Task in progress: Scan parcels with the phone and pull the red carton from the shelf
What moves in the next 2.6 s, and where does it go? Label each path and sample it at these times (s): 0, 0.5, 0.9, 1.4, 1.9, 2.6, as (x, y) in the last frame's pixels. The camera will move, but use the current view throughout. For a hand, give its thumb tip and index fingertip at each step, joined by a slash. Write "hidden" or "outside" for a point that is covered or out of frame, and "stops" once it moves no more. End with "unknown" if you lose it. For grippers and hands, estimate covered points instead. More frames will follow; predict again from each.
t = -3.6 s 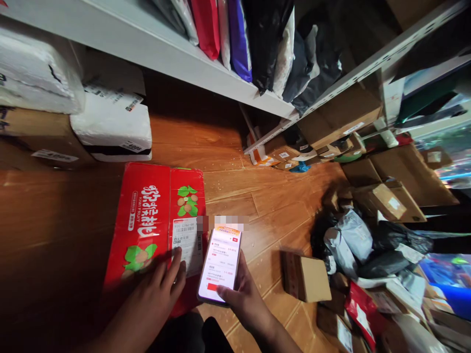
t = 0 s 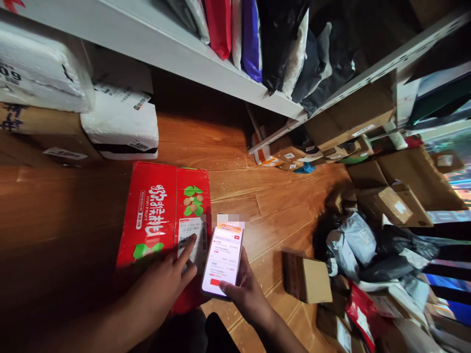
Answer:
smartphone with lit screen: (223, 260) (223, 260) (224, 261) (225, 260) (228, 261) (244, 251)
left hand: (166, 282)/(188, 271) (165, 285)/(187, 272) (163, 283)/(186, 270) (167, 214)/(170, 197) (138, 216)/(161, 176) (134, 220)/(162, 176)
right hand: (220, 284)/(227, 246) (220, 285)/(227, 245) (221, 287)/(228, 246) (223, 287)/(229, 247) (226, 288)/(232, 246) (242, 272)/(246, 236)

